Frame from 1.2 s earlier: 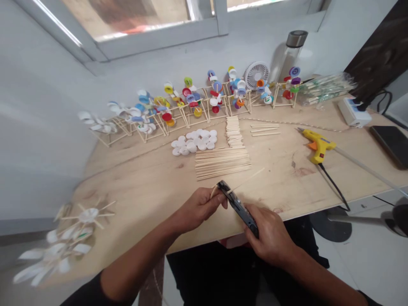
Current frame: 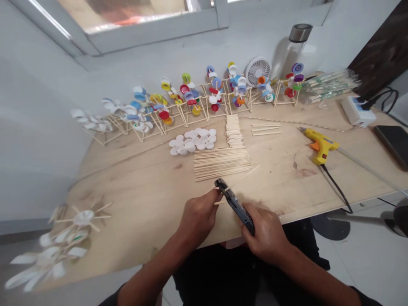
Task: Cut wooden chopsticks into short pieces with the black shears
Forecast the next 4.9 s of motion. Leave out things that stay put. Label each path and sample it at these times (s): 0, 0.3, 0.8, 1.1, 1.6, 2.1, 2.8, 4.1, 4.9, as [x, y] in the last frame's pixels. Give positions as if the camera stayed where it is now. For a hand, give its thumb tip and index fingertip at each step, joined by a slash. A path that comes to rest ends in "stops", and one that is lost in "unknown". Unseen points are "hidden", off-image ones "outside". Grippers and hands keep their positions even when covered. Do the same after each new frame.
black shears: [234, 205] [234, 208] [233, 203] [234, 204] [232, 204] [235, 204] [303, 210] [305, 236] [295, 240]
bunch of wooden chopstick pieces: [221, 195] [217, 196] [218, 195] [218, 197] [213, 196] [211, 200] [251, 190] [227, 203] [225, 211]
left hand: [218, 200]/[224, 198] [224, 201]/[226, 212] [221, 199]/[225, 204] [219, 200]/[224, 201] [221, 198]/[224, 206] [219, 201]/[223, 204] [248, 197]/[252, 196] [236, 206]/[239, 206] [233, 213]/[238, 214]
right hand: [245, 226]/[241, 218] [246, 230]/[240, 219] [245, 224]/[240, 215] [244, 224]/[242, 219] [244, 223]/[242, 218] [243, 223]/[237, 215] [293, 227]/[281, 210] [293, 255]/[281, 233] [286, 258]/[274, 235]

